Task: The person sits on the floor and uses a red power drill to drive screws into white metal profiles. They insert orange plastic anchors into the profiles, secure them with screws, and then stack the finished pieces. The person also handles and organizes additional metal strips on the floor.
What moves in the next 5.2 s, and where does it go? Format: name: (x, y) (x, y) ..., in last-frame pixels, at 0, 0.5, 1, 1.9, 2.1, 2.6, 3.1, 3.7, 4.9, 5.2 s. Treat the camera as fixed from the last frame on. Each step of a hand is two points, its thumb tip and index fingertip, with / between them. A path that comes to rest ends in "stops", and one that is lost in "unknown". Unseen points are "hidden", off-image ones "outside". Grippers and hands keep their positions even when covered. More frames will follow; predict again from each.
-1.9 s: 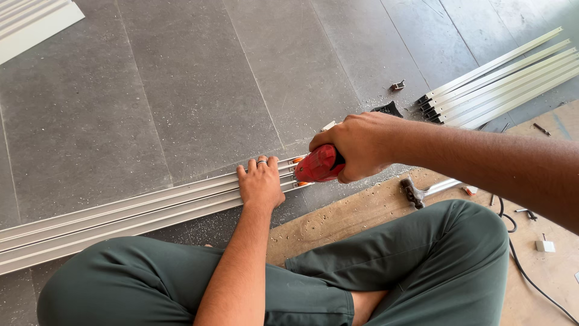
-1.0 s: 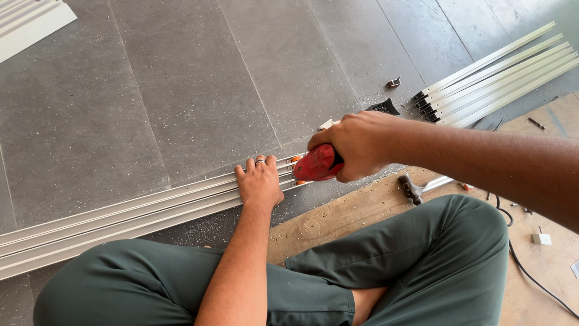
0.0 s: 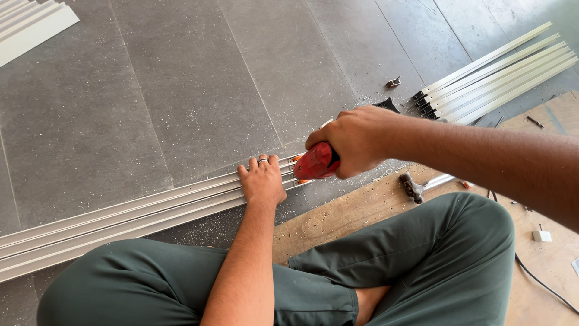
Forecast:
right hand: (345, 171)/(312, 150) (349, 171)/(316, 146) (349, 173)/(316, 153) (345, 175)/(309, 158) (348, 174)/(311, 157) (344, 173)/(308, 151) (346, 177)/(312, 152) (343, 184)/(310, 155) (346, 174)/(304, 162) (343, 174)/(306, 163)

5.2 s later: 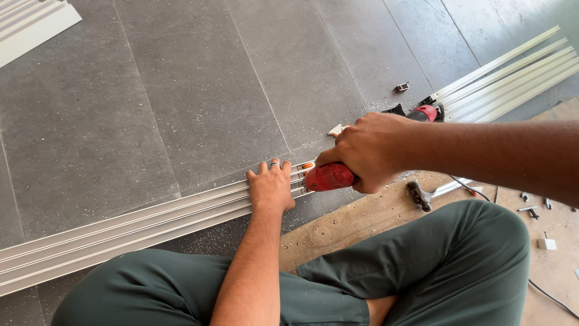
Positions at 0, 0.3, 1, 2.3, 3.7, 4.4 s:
red power drill: (331, 177) (328, 176) (322, 174) (380, 144) (369, 139) (362, 140)
left hand: (283, 203)/(284, 166) (279, 201)/(278, 163) (274, 200)/(275, 164) (280, 204)/(269, 154) (310, 160)/(309, 159) (304, 166)/(305, 162)
right hand: (362, 180)/(322, 167) (356, 181)/(320, 166) (353, 177)/(314, 164) (392, 155)/(382, 129) (378, 142)/(367, 138) (371, 143)/(361, 139)

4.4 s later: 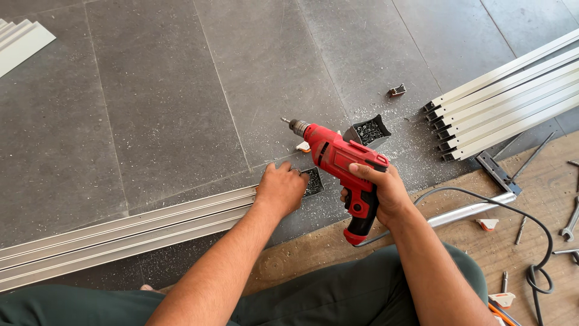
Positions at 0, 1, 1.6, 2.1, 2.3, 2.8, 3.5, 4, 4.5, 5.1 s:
red power drill: (346, 163) (340, 166) (336, 176) (324, 186) (322, 187) (320, 186) (335, 169) (295, 151) (281, 152) (280, 150)
small screw: hidden hidden hidden (237, 153) (236, 155) (237, 156) (266, 174) (264, 170) hidden hidden
left hand: (294, 189)/(296, 185) (303, 187)/(295, 181) (228, 155)/(233, 153) (230, 154)/(240, 152) (229, 153)/(238, 152) (229, 154)/(238, 154) (248, 186)/(265, 173) (260, 193)/(267, 173) stops
right hand: (352, 167)/(348, 161) (344, 170)/(342, 163) (347, 188)/(335, 166) (338, 198)/(328, 172) (335, 199)/(327, 172) (333, 199)/(324, 172) (337, 189)/(331, 149) (290, 172)/(290, 130) (287, 175)/(285, 139) (286, 172)/(287, 140)

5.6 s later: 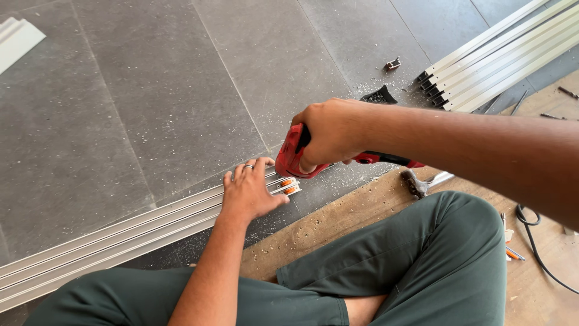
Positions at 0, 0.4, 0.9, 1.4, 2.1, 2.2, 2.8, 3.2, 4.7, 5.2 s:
red power drill: (293, 152) (292, 158) (288, 156) (290, 155) (284, 154) (283, 153) (278, 154) (275, 158) (362, 130) (348, 128)
left hand: (286, 205)/(271, 162) (268, 199)/(267, 164) (270, 197)/(267, 160) (270, 197)/(265, 159) (269, 195)/(265, 157) (270, 196)/(266, 157) (286, 198)/(266, 150) (282, 200)/(267, 154) (279, 204)/(269, 166) (303, 198)/(286, 170)
right hand: (312, 172)/(307, 149) (308, 170)/(299, 151) (315, 162)/(291, 145) (316, 165)/(291, 145) (306, 158)/(291, 144) (306, 160)/(291, 145) (302, 164)/(286, 146) (303, 166)/(287, 150) (371, 132)/(362, 117) (360, 127)/(349, 126)

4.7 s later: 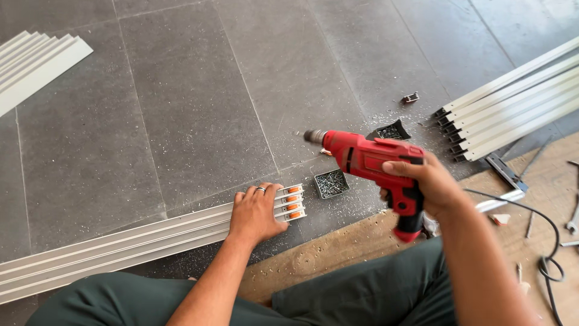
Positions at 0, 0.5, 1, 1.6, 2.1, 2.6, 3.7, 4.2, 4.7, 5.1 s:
red power drill: (375, 163) (362, 158) (359, 154) (357, 159) (345, 176) (341, 183) (373, 177) (359, 183) (352, 183) (344, 181)
small screw: hidden hidden hidden hidden (249, 161) (251, 169) (310, 194) (313, 198) hidden hidden
left hand: (283, 226)/(277, 186) (308, 224)/(294, 192) (319, 186)/(319, 187) (311, 178)/(312, 171) (248, 166)/(252, 159) (248, 172)/(251, 166) (298, 211)/(310, 191) (309, 215)/(318, 195) (306, 214)/(314, 191) (303, 212)/(307, 189)
right hand: (385, 168)/(377, 149) (374, 158)/(363, 155) (370, 156)/(361, 150) (365, 160)/(356, 154) (364, 189)/(343, 158) (358, 198)/(343, 167) (372, 196)/(366, 159) (367, 202)/(357, 162) (362, 201)/(349, 163) (357, 200)/(345, 167)

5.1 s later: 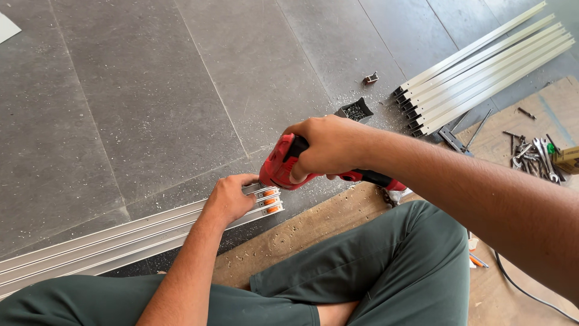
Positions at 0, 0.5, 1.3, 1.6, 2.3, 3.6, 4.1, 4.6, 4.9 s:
red power drill: (286, 163) (281, 162) (276, 163) (273, 163) (273, 165) (402, 156) (368, 157) (399, 157) (399, 157)
bundle of long white profiles with orange inserts: (142, 239) (142, 239) (142, 239) (142, 239) (142, 239) (142, 239) (142, 239) (104, 206) (17, 213)
left hand: (254, 198)/(259, 176) (252, 200)/(258, 178) (251, 199)/(257, 180) (271, 217)/(258, 175) (264, 215)/(258, 178) (246, 206)/(243, 163) (246, 208)/(247, 157) (225, 203)/(223, 166) (182, 198)/(188, 149)
right hand: (296, 181)/(288, 150) (295, 179)/(285, 148) (294, 181)/(281, 150) (297, 181)/(289, 155) (300, 181)/(278, 151) (412, 149)/(408, 140) (380, 142)/(385, 133) (283, 192)/(269, 146) (285, 186)/(276, 144)

